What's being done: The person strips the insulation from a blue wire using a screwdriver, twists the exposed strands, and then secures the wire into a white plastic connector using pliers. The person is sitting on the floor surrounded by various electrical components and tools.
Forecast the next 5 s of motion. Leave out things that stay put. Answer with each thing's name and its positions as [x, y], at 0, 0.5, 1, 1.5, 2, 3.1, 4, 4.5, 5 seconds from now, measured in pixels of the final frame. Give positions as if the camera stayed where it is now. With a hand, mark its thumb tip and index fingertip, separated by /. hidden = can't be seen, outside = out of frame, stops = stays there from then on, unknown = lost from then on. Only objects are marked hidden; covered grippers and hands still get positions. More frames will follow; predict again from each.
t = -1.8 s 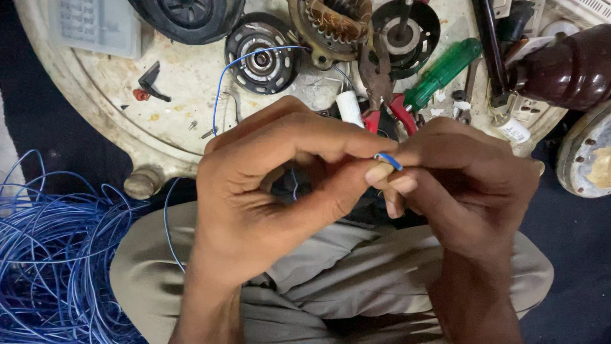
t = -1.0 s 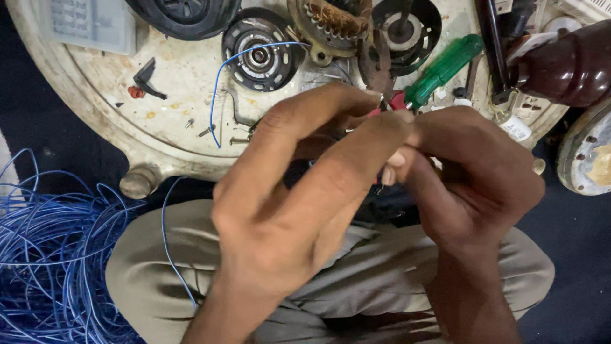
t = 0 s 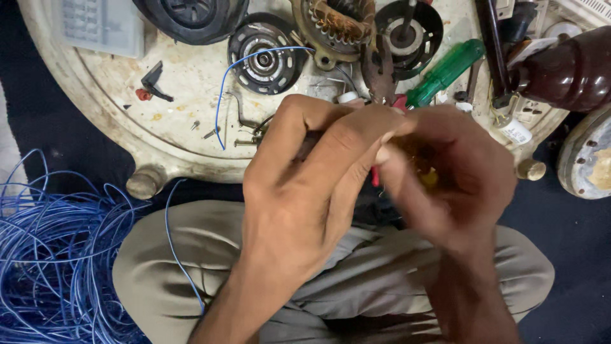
short blue wire piece: hidden hidden [375, 116] [389, 135] [394, 125] [339, 106] [252, 106] [258, 120] [156, 189]
yellow-handled screwdriver: [425, 170] [418, 163] [422, 160] [405, 150] [391, 141] [385, 169] [352, 186] [351, 195] [558, 143]
left hand: [375, 138]/[387, 113] [365, 125]/[373, 109] [366, 131]/[355, 85] [373, 139]/[369, 114] [362, 142]/[367, 111] [297, 105]/[306, 142] [207, 85]/[244, 128] [207, 92]/[251, 137] outside/[77, 158]
right hand: [384, 148]/[394, 127] [375, 139]/[389, 116] [380, 143]/[395, 126] [388, 152]/[412, 137] [384, 148]/[394, 145] [400, 96]/[385, 138] [351, 137]/[342, 171] [356, 139]/[348, 177] [395, 118]/[381, 154]

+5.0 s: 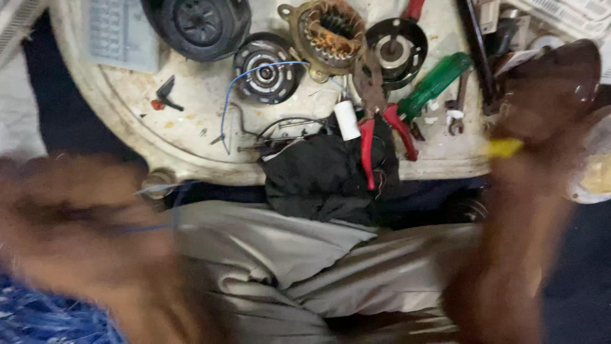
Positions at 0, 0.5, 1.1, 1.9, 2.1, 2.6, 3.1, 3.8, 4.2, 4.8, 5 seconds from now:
short blue wire piece: [153, 205] [223, 149] [248, 107] [322, 149] [333, 150] [346, 202] [345, 218] [368, 214] [349, 209] [344, 209] [343, 211]
yellow-handled screwdriver: [504, 146] [371, 162] [366, 154] [397, 160] [397, 162] [402, 172] [393, 177] [412, 170] [394, 179] [386, 177] [386, 179]
left hand: [22, 138]/[90, 183] [180, 104]/[209, 127] [266, 110]/[223, 98] [331, 154]/[336, 128] [338, 154]/[343, 129] [348, 153]/[348, 114] [333, 135]/[332, 121] [328, 144]/[329, 125] [338, 147]/[318, 131] [325, 149]/[304, 131] [321, 145]/[305, 128]
right hand: [363, 134]/[354, 167] [363, 134]/[339, 136] [340, 131]/[320, 126] [346, 163]/[353, 121] [338, 156]/[349, 136] [360, 143]/[365, 128] [348, 151]/[363, 133] [355, 149]/[362, 135] [350, 148]/[354, 135] [341, 152]/[346, 146] [344, 154]/[348, 147]

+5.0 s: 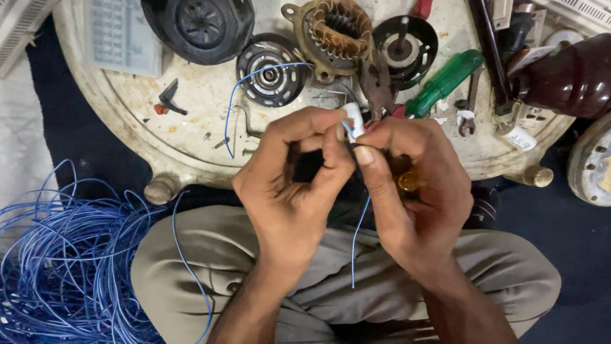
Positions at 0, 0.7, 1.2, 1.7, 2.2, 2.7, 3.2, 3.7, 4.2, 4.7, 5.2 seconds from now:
short blue wire piece: [364, 212] [377, 223] [349, 210] [370, 180] [380, 159] [363, 132] [372, 134] [375, 140] [377, 134] [356, 146] [395, 169]
yellow-handled screwdriver: [412, 182] [435, 211] [400, 178] [420, 161] [405, 164] [468, 137] [466, 136] [471, 140] [484, 141] [463, 117] [424, 130]
left hand: [345, 142]/[330, 122] [208, 59]/[216, 51] [304, 110]/[304, 90] [277, 103]/[273, 94] [366, 165]/[363, 127] [356, 142]/[371, 132] [357, 150]/[360, 139] [364, 152]/[362, 141] [361, 153]/[357, 144] [338, 141]/[331, 130] [328, 96]/[322, 88]
right hand: [368, 152]/[374, 146] [383, 166]/[389, 159] [394, 142]/[367, 138] [421, 112]/[403, 103] [415, 105]/[397, 88] [470, 85]/[468, 77] [424, 106]/[419, 86] [430, 107]/[431, 95] [444, 99]/[456, 106] [411, 74]/[420, 62] [369, 117]/[374, 97]

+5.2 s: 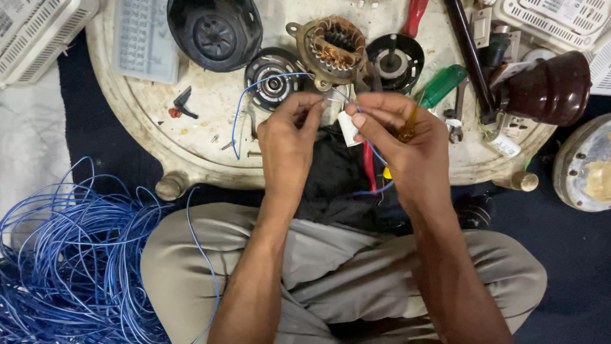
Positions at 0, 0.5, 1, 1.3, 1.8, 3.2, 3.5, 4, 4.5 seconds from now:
short blue wire piece: [384, 164] [376, 168] [382, 177] [380, 183] [365, 181] [364, 168] [363, 173] [367, 179] [370, 182]
yellow-handled screwdriver: [408, 129] [397, 130] [413, 146] [416, 151] [398, 160] [401, 159] [399, 160] [412, 153] [414, 150]
white cylindrical capacitor with leads: [349, 129] [341, 141] [328, 154] [329, 155] [338, 150] [341, 151] [340, 149] [336, 151] [329, 154]
left hand: [323, 103]/[318, 97] [330, 116]/[331, 107] [333, 130]/[340, 106] [335, 133]/[340, 109] [336, 130]/[337, 109] [335, 144]/[333, 122] [338, 132]/[338, 129] [337, 133]/[336, 114] [350, 138]/[344, 123]
right hand: [359, 118]/[363, 101] [352, 117]/[352, 104] [361, 139]/[365, 126] [358, 144]/[364, 131] [356, 137]/[362, 125] [354, 139]/[359, 127] [355, 134]/[366, 125] [363, 139]/[367, 127] [363, 139]/[367, 129]

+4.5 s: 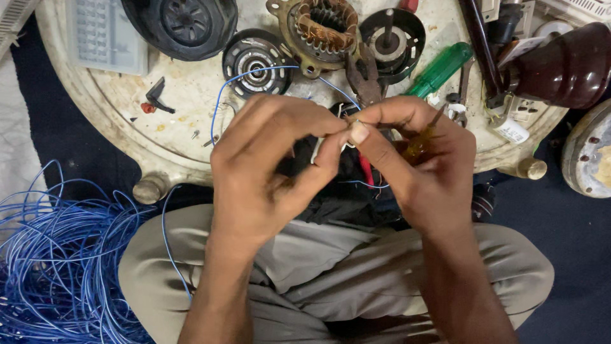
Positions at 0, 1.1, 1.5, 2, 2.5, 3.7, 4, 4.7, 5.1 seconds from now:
short blue wire piece: [368, 183] [362, 170] [383, 164] [382, 153] [382, 152] [381, 160] [382, 153] [376, 156] [381, 130]
yellow-handled screwdriver: [418, 144] [412, 150] [406, 158] [408, 146] [408, 146] [388, 168] [409, 148] [383, 159] [402, 144]
white cylindrical capacitor with leads: [320, 150] [331, 150] [327, 150] [331, 144] [336, 153] [332, 130] [330, 127] [329, 141] [330, 128]
left hand: [344, 135]/[336, 118] [331, 127]/[334, 97] [324, 138]/[320, 122] [328, 138]/[328, 106] [329, 143]/[326, 122] [323, 133]/[321, 132] [326, 144]/[317, 120] [310, 134]/[303, 134] [326, 142]/[313, 113]
right hand: [359, 131]/[363, 120] [356, 135]/[361, 124] [345, 137]/[354, 128] [354, 134]/[359, 123] [351, 134]/[352, 127] [341, 129]/[348, 120] [353, 129]/[359, 120] [339, 134]/[343, 122] [344, 126]/[347, 114]

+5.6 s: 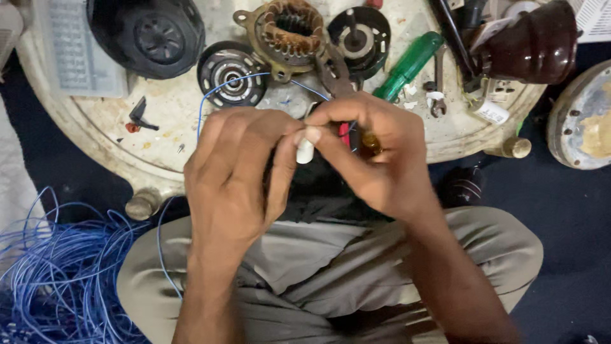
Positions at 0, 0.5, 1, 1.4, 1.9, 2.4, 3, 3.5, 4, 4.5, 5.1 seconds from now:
short blue wire piece: [352, 139] [352, 147] [293, 130] [338, 175] [313, 135] [339, 138] [305, 130] [310, 128] [342, 134] [427, 174] [343, 130]
yellow-handled screwdriver: [370, 143] [353, 148] [334, 155] [365, 140] [381, 147] [375, 146] [370, 155] [370, 158] [356, 151] [347, 153] [360, 148]
white cylindrical capacitor with leads: [305, 150] [302, 136] [294, 136] [287, 143] [298, 155] [296, 151] [300, 143] [303, 140] [304, 141] [307, 141] [304, 152]
left hand: [291, 136]/[286, 126] [291, 139]/[285, 130] [290, 126]/[271, 119] [277, 123]/[280, 103] [297, 138]/[296, 124] [292, 132]/[291, 118] [296, 139]/[291, 126] [298, 139]/[288, 125] [303, 140]/[286, 124] [296, 132]/[285, 120] [297, 144]/[296, 126]
right hand: [313, 130]/[314, 121] [310, 127]/[309, 111] [301, 134]/[299, 111] [313, 129]/[312, 111] [324, 145]/[326, 130] [316, 140]/[316, 127] [315, 133]/[319, 122] [315, 133]/[325, 123] [313, 132]/[318, 118] [312, 133]/[316, 118] [321, 139]/[320, 130]

